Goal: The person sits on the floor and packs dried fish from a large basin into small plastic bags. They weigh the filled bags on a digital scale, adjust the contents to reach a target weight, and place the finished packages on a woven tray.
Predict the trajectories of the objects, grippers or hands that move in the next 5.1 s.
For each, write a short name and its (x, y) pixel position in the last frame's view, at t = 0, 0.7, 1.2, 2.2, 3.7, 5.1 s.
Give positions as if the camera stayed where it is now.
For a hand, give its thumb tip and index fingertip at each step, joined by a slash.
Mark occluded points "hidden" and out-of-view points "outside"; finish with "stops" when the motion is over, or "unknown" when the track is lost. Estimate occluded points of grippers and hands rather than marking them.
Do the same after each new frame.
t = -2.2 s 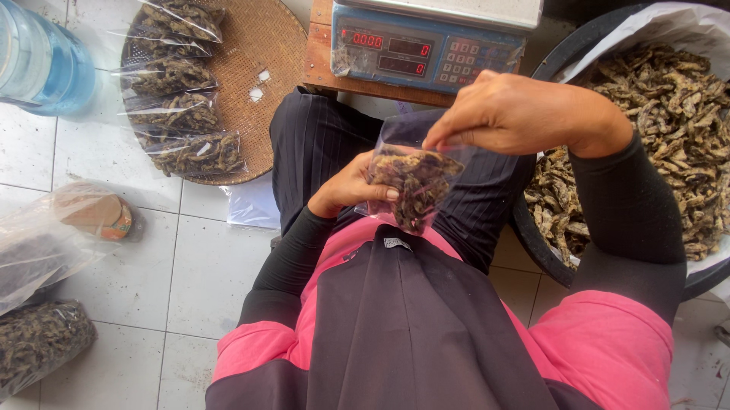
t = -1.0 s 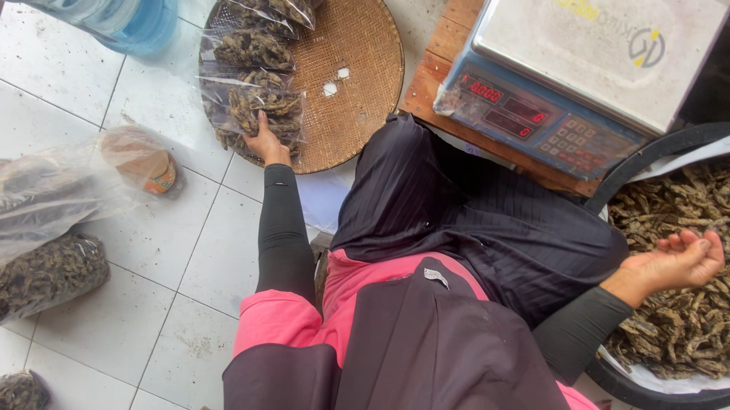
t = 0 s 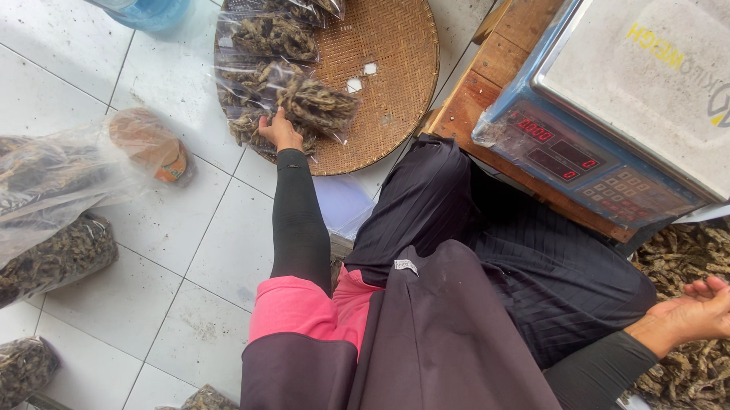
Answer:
clear bag filled with dried fish: (310, 100) (329, 108) stops
empty clear plastic bag: hidden hidden hidden (323, 196) (530, 330) (523, 311)
left hand: (279, 104)/(261, 113) (360, 214)/(339, 188) (354, 218)/(345, 187) (343, 196)/(338, 186) (469, 318)/(476, 314) (481, 270)/(480, 255)
right hand: outside/(721, 282) outside outside (718, 271)/(725, 263) (712, 258)/(712, 247) (684, 248)/(681, 239)

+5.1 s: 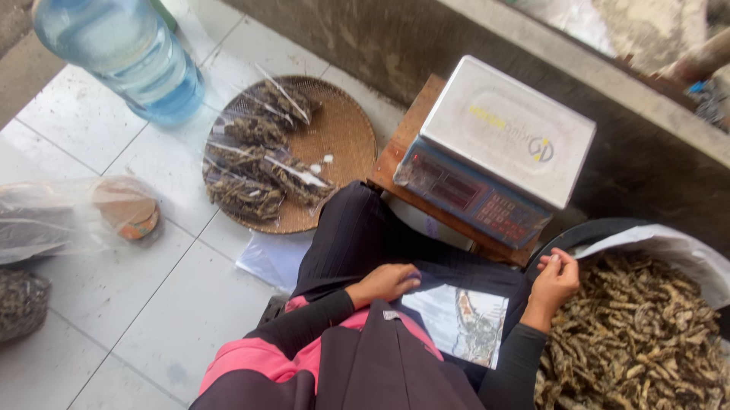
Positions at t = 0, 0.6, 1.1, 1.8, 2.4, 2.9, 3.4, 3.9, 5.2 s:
empty clear plastic bag: (456, 319) (456, 315) (452, 315) (469, 226) (478, 226) (478, 217) (470, 223) (464, 249) (470, 268)
left hand: (418, 283)/(417, 275) (417, 291)/(417, 278) (417, 272)/(424, 268) (426, 194)/(435, 190) (431, 201)/(441, 197) (425, 185)/(432, 181) (436, 195)/(434, 198) (459, 239)/(465, 227) (462, 260)/(465, 265)
right hand: (557, 255)/(554, 250) (551, 245)/(547, 241) (563, 248)/(561, 244) (558, 241)/(557, 230) (564, 241)/(566, 234) (567, 245)/(565, 236) (551, 227)/(565, 223) (528, 211)/(540, 203) (526, 225)/(554, 219)

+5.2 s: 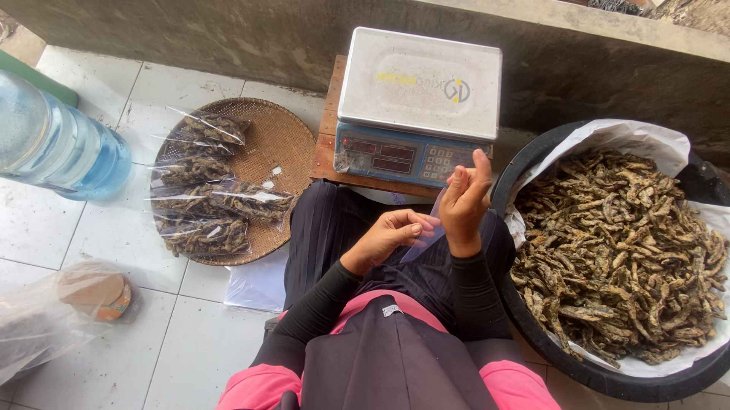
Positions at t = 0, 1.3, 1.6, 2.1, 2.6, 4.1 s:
empty clear plastic bag: (427, 231) (432, 219) stops
left hand: (419, 227)/(425, 229) (405, 242)/(412, 232) (407, 239)/(411, 232) (408, 240)/(410, 240) stops
right hand: (459, 170)/(478, 154) (393, 200)/(396, 181) (392, 200)/(395, 182) (391, 201)/(394, 183) stops

